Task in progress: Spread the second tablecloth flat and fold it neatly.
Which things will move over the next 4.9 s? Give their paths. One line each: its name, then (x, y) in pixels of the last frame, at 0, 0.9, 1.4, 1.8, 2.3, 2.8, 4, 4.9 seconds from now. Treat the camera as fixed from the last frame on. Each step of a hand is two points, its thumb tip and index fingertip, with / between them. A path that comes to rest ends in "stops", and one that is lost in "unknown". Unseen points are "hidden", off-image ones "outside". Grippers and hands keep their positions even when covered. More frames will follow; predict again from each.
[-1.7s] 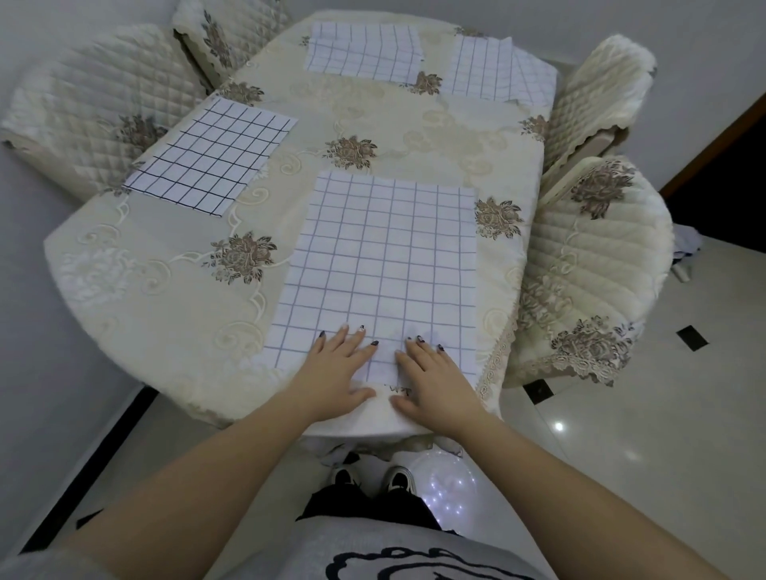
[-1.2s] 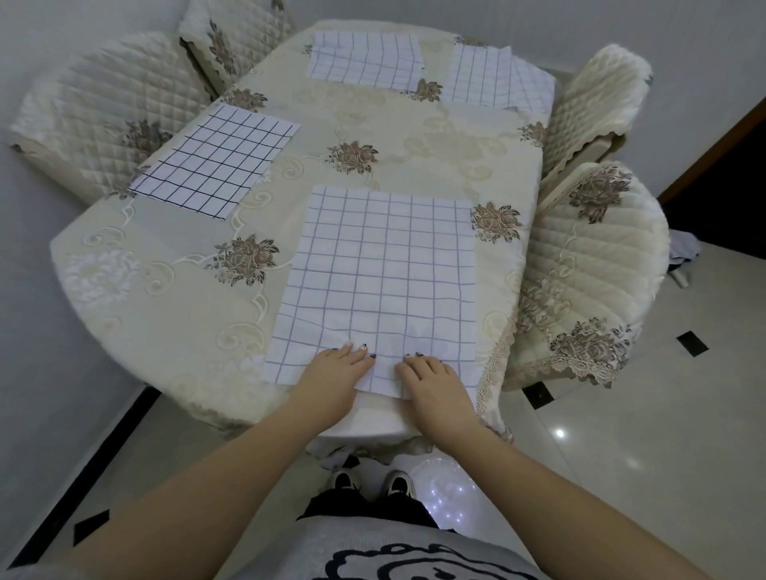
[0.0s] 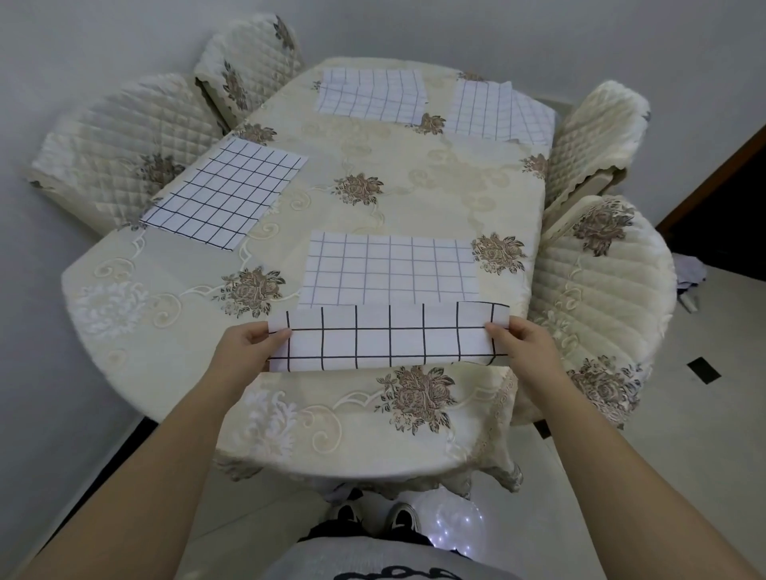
white grid-patterned cloth: (388, 309) (389, 290) (386, 292) (390, 293) (387, 289) (387, 287) (387, 288) (414, 296)
left hand: (287, 332)/(293, 328) (303, 256)/(300, 265) (310, 255)/(310, 260) (317, 243)/(313, 246) (325, 267)/(323, 254) (368, 327)/(368, 303) (278, 331)/(281, 315) (357, 337)/(362, 352)
right hand: (487, 324)/(478, 326) (475, 272)/(477, 281) (462, 266)/(465, 273) (464, 259)/(465, 265) (459, 273)/(458, 267) (392, 338)/(391, 327) (423, 341)/(413, 342) (420, 346)/(422, 348)

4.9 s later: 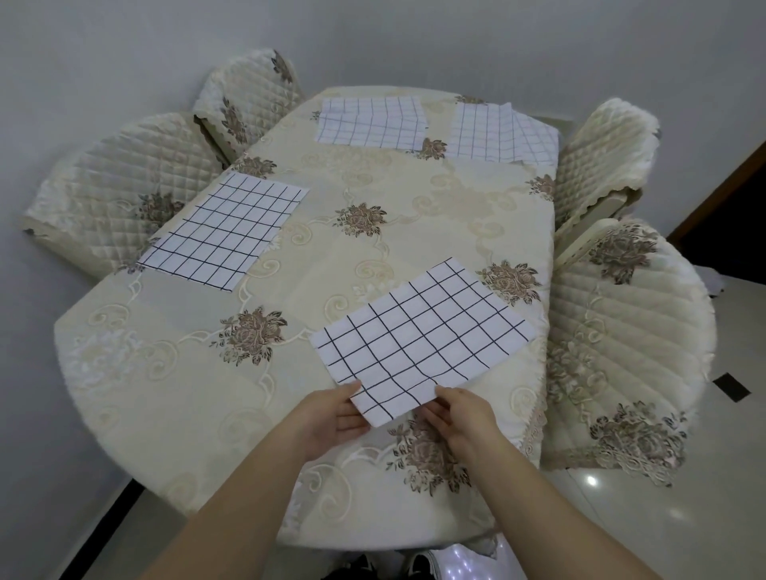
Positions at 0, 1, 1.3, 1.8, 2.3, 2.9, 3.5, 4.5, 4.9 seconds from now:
white grid-patterned cloth: (423, 338) (456, 354) (458, 351) (466, 328) (466, 321) (464, 320) (469, 311) (476, 299) (471, 305)
left hand: (363, 385)/(369, 400) (389, 350)/(378, 356) (397, 340)/(392, 337) (410, 323)/(409, 325) (404, 325)/(403, 323) (400, 333)/(395, 332) (403, 324)/(395, 324) (408, 316)/(403, 316) (406, 323)/(400, 324)
right hand: (432, 391)/(434, 394) (505, 392)/(505, 395) (504, 401)/(504, 403) (522, 365)/(520, 364) (519, 362)/(524, 367) (514, 366)/(518, 372) (520, 351)/(526, 357) (525, 338)/(525, 340) (522, 348)/(527, 351)

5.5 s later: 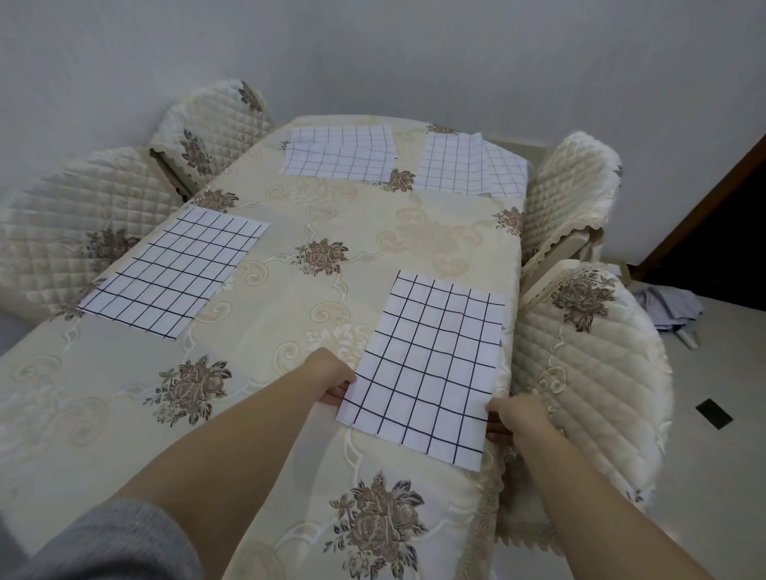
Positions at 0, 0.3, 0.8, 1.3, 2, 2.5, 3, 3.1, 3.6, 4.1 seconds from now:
left hand: (352, 382)/(351, 384) (352, 384)/(349, 387) (418, 406)/(421, 375) (389, 418)/(385, 371) (453, 345)/(453, 305) (407, 338)/(417, 292) (432, 365)/(431, 339) (427, 374)/(421, 347) (394, 378)/(376, 341) (401, 358)/(384, 326)
right hand: (486, 411)/(491, 415) (485, 409)/(491, 417) (417, 409)/(425, 375) (441, 433)/(472, 393) (445, 335)/(457, 304) (463, 346)/(487, 302) (440, 371)/(457, 362) (433, 381)/(455, 379) (449, 381)/(487, 361) (460, 365)/(495, 347)

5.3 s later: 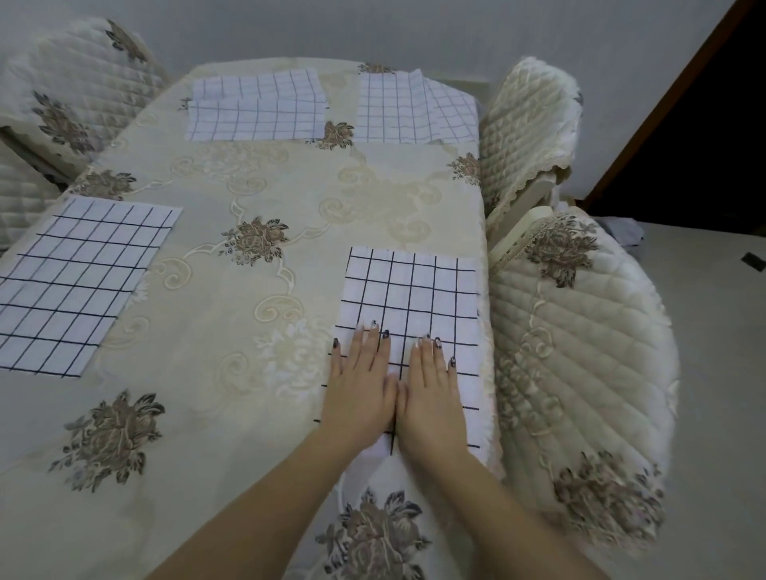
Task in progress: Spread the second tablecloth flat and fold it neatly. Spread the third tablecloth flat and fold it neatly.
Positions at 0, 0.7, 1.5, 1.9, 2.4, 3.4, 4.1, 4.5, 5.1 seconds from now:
left hand: (396, 370)/(385, 329) (340, 389)/(319, 355) (655, 418)/(669, 430) outside outside (735, 193)/(744, 205) (669, 103)/(677, 110) (621, 84)/(626, 90) (528, 33)/(537, 37)
right hand: (400, 378)/(417, 349) (438, 405)/(467, 374) outside outside outside outside (743, 105)/(732, 108) (670, 87)/(662, 92) (570, 25)/(568, 27)

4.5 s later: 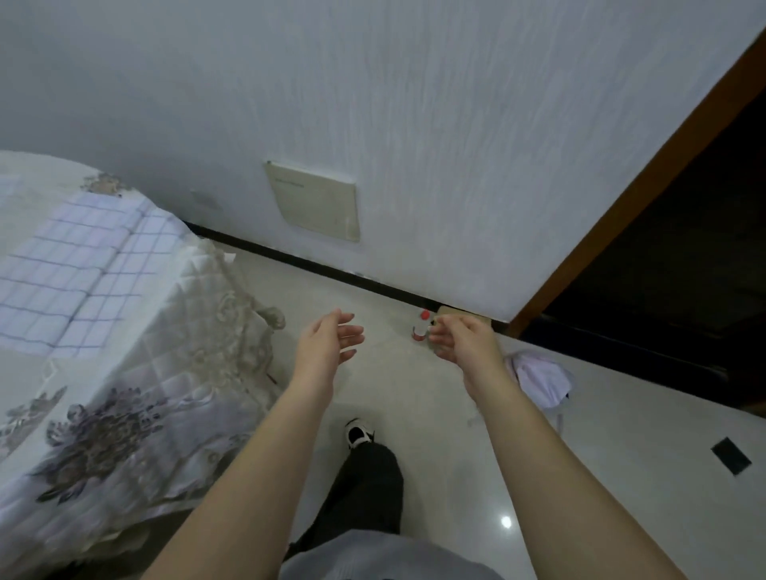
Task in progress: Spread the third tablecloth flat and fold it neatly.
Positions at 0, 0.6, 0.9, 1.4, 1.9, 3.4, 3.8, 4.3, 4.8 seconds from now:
white grid-patterned cloth: (86, 275) (86, 275) (86, 275) (86, 275) (86, 275) (86, 275) (86, 275) (111, 261) (100, 251)
left hand: (335, 313)/(354, 319) (273, 178)/(291, 184) (237, 154)/(254, 161) (186, 124)/(202, 124) (121, 145)/(134, 145) (54, 279)/(51, 276) (150, 258)/(142, 251) (186, 260)/(188, 255) (156, 246)/(161, 252)
right hand: (444, 320)/(435, 322) (354, 167)/(348, 171) (312, 139)/(307, 144) (246, 102)/(243, 103) (178, 115)/(177, 121) outside outside (10, 265)/(1, 263) (4, 257)/(8, 258)

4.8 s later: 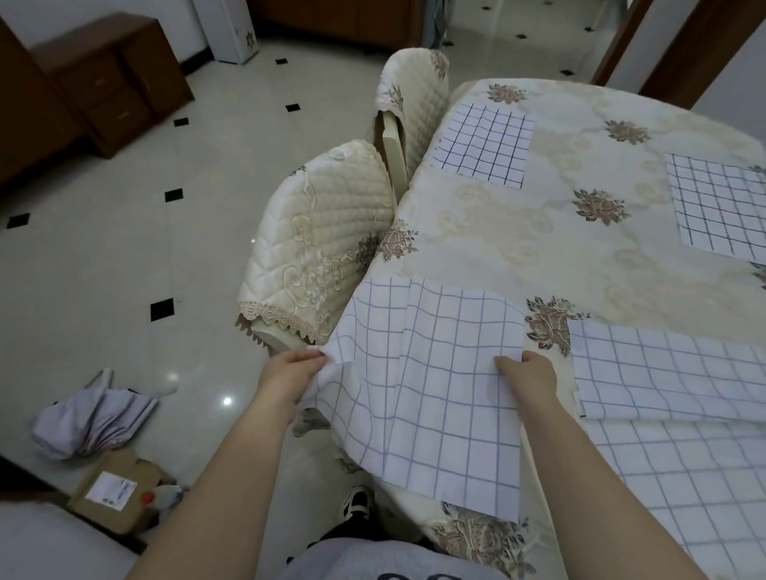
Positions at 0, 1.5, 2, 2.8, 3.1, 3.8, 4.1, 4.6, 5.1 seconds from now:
white grid-patterned cloth: (419, 389) (525, 362) (531, 367) (564, 378) (575, 407) (568, 434) (557, 451) (550, 445) (523, 406)
left hand: (329, 361)/(324, 356) (401, 292)/(418, 293) (412, 316)/(436, 309) (482, 363)/(484, 371) (482, 374)/(480, 383) (494, 452)/(487, 430) (539, 338)/(530, 353) (525, 328)/(520, 327) (492, 293)/(485, 292)
right hand: (497, 358)/(501, 365) (444, 354)/(486, 317) (460, 347)/(451, 349) (542, 434)/(537, 438) (591, 491)/(588, 492) (569, 568)/(579, 570) (708, 539)/(685, 540) (692, 505)/(701, 523) (684, 405)/(684, 420)

